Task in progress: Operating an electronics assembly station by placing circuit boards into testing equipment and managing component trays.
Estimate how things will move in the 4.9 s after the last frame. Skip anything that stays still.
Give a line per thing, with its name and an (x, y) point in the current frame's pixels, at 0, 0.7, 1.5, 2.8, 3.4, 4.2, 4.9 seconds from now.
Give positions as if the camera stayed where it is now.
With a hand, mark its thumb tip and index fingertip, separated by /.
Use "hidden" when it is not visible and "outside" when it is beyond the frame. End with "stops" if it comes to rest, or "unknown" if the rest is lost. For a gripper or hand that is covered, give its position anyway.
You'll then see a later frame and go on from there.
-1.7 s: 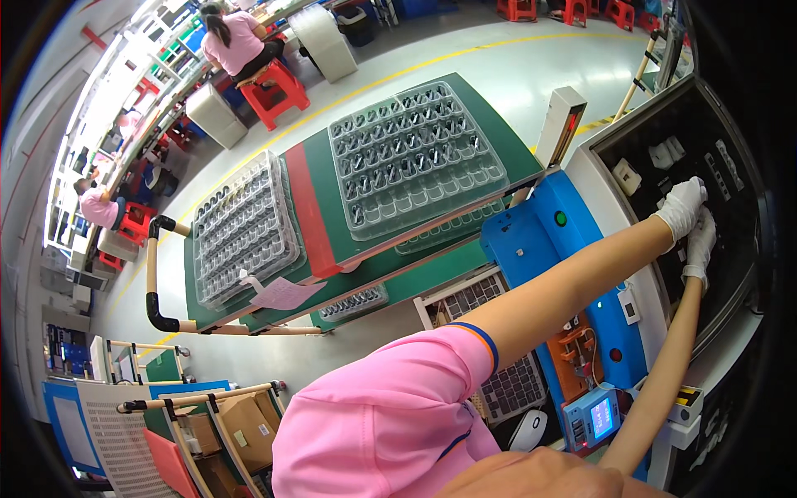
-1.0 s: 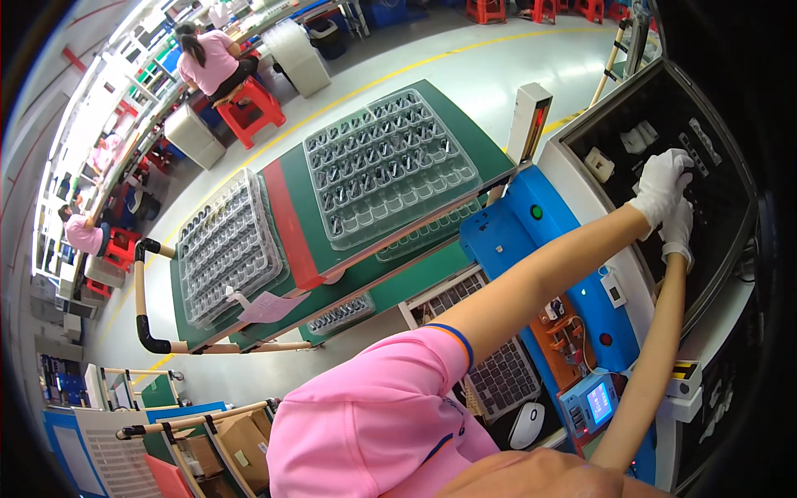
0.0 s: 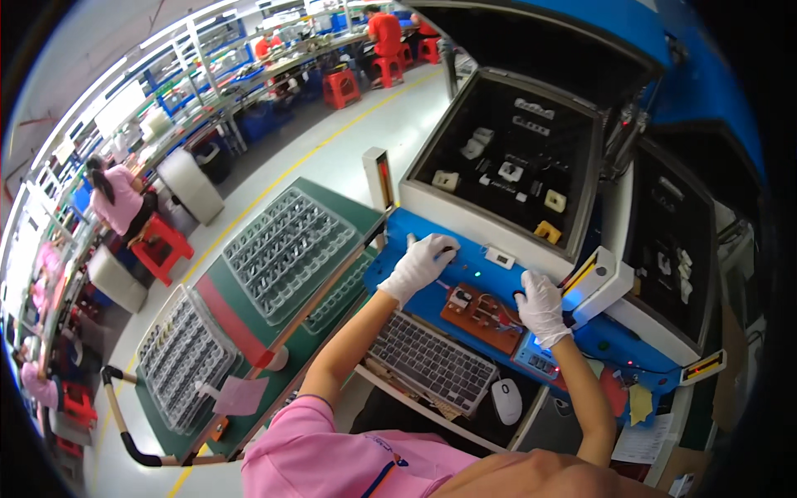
small black earbud: (446, 250) (325, 224) (318, 219) hidden hidden hidden hidden
small black earbud: (461, 298) (461, 298) (461, 298) (461, 298) (461, 298) (461, 298) (480, 302)
left hand: (453, 254)/(454, 249) (324, 222)/(327, 216) (312, 220)/(317, 213) (170, 371)/(158, 372) (156, 369)/(156, 376) (151, 372)/(145, 362) (212, 305)/(210, 293)
right hand: (518, 293)/(525, 282) (506, 307)/(510, 305) (506, 305)/(511, 308) (493, 329)/(496, 313) (497, 322)/(496, 308) (514, 320)/(523, 322) (468, 298)/(455, 281)

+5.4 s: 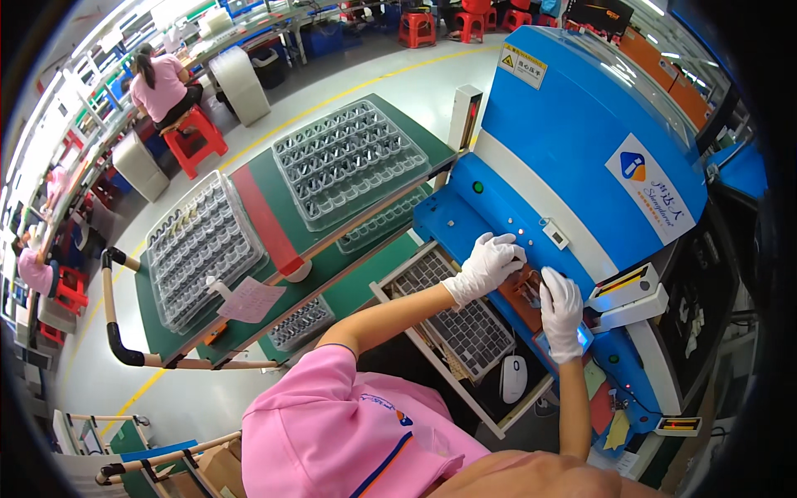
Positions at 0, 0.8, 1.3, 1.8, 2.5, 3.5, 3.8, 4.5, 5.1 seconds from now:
small black earbud: (539, 279) (543, 293) hidden hidden hidden hidden (683, 310) stops
small black earbud: hidden hidden hidden hidden hidden (626, 391) hidden hidden (573, 373)
left hand: (518, 266)/(517, 262) (509, 265)/(510, 263) (589, 374)/(635, 328) (696, 327)/(708, 296) (690, 305)/(690, 294) (615, 399)/(631, 386) (583, 377)/(595, 371) (580, 368)/(593, 365) (565, 380)/(573, 377)
right hand: (544, 286)/(545, 270) (540, 303)/(545, 288) (679, 348)/(686, 336) (703, 313)/(697, 306) (690, 306)/(692, 301) (685, 306)/(688, 301) (680, 306)/(682, 298) (642, 412)/(659, 418) (611, 366)/(625, 358)

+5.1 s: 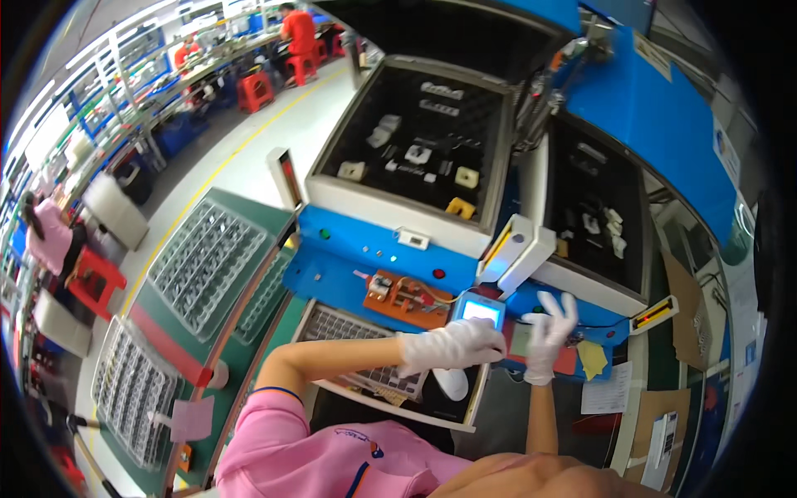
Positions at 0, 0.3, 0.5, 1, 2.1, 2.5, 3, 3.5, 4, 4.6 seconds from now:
small black earbud: (418, 153) (418, 153) (418, 153) (418, 153) (418, 153) (418, 153) (418, 153) hidden hidden (367, 243)
small black earbud: (381, 285) (381, 285) (381, 285) (381, 285) (468, 302) (442, 294) (445, 207) (444, 147) (433, 149) (417, 154)
small black earbud: (497, 349) (334, 320) (295, 344) (312, 327) (390, 281) (387, 283) (380, 285) stops
left hand: (493, 359)/(501, 351) (339, 331)/(346, 320) (297, 338)/(302, 331) (316, 331)/(318, 315) (395, 286)/(393, 276) (394, 285)/(390, 276) (396, 217)/(396, 193) (427, 155)/(427, 154) (407, 129)/(409, 118) (374, 245)/(376, 238)
right hand: (540, 317)/(550, 302) (425, 318)/(422, 283) (420, 301)/(414, 284) (422, 284)/(416, 275) (468, 307)/(465, 291) (440, 301)/(443, 279) (425, 214)/(422, 200) (437, 149)/(439, 141) (423, 154)/(421, 145) (439, 269)/(444, 261)

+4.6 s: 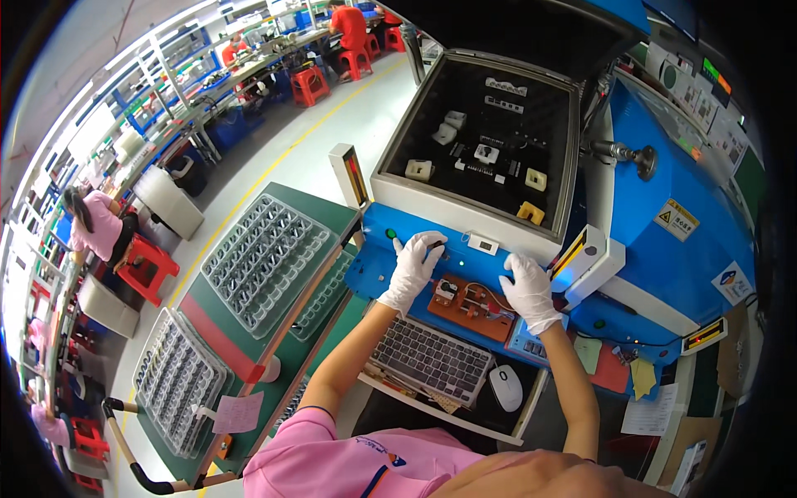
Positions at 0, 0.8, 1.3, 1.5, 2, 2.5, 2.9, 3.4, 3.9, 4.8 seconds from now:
small black earbud: (435, 245) (327, 233) (317, 228) hidden hidden hidden hidden hidden hidden hidden
small black earbud: (446, 290) (446, 290) (446, 290) (446, 290) (446, 290) (446, 290) (446, 290) (446, 290) (446, 290) (527, 312)
small black earbud: hidden hidden hidden hidden hidden hidden hidden hidden (133, 311) (454, 287)
left hand: (441, 247)/(443, 240) (330, 230)/(331, 218) (313, 231)/(317, 219) (307, 230)/(313, 216) (164, 411)/(164, 415) (170, 417)/(161, 410) (144, 413)/(143, 402) (139, 350)/(138, 347) (135, 319)/(133, 307) (463, 290)/(459, 277)
right hand: (505, 276)/(511, 267) (496, 312)/(503, 297) (497, 291)/(508, 298) (496, 292)/(508, 298) (479, 325)/(481, 299) (485, 313)/(482, 299) (489, 307)/(483, 298) (502, 307)/(501, 301) (467, 293)/(455, 276) (534, 317)/(531, 305)

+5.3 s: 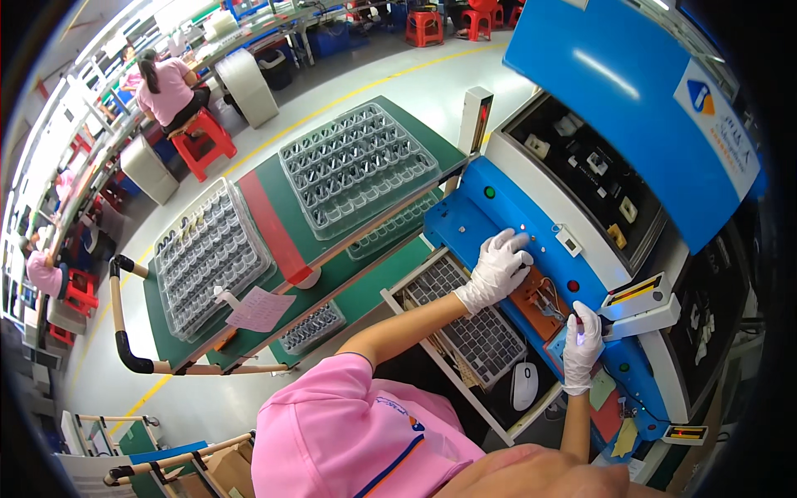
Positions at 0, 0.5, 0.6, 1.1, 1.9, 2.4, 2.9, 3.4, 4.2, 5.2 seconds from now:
small black earbud: hidden hidden (700, 318) hidden hidden hidden hidden (342, 185) (328, 202) hidden
small black earbud: (577, 314) (649, 313) (659, 312) (696, 309) (692, 312) (688, 314) hidden hidden hidden hidden
left hand: (524, 270)/(528, 261) (577, 352)/(603, 348) (626, 400)/(651, 398) (684, 319)/(693, 302) (625, 387)/(638, 382) (582, 362)/(595, 362) (595, 383)/(599, 375) (342, 187)/(346, 175) (324, 204)/(332, 198) (331, 203)/(321, 200)
right hand: (572, 318)/(575, 305) (681, 351)/(691, 339) (722, 336)/(729, 327) (697, 308)/(699, 301) (697, 319)/(705, 301) (639, 419)/(657, 429) (645, 404)/(667, 411) (542, 314)/(546, 286) (558, 303)/(556, 291) (560, 300)/(556, 292)

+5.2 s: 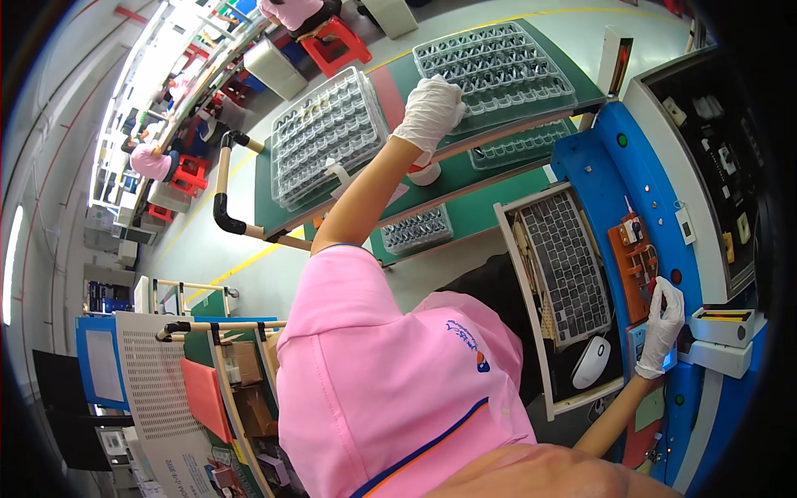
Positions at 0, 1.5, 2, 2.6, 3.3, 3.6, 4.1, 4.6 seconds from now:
small black earbud: (633, 230) (633, 230) (633, 230) (633, 230) (633, 216) (649, 243) (674, 297) (730, 180)
small black earbud: hidden hidden hidden (543, 161) (634, 206) (641, 229) (634, 229) (635, 231)
left hand: (462, 105)/(452, 102) (294, 115)/(288, 115) (291, 103)/(291, 95) (543, 174)/(550, 158) (632, 212)/(636, 202) (637, 233)/(645, 224) (631, 234)/(640, 226) (700, 169)/(720, 148)
right hand: (658, 289)/(658, 278) (666, 298)/(674, 282) (634, 257)/(637, 227) (640, 250)/(644, 228) (629, 231)/(632, 217) (668, 250)/(680, 233) (665, 293)/(677, 282) (721, 191)/(730, 179)

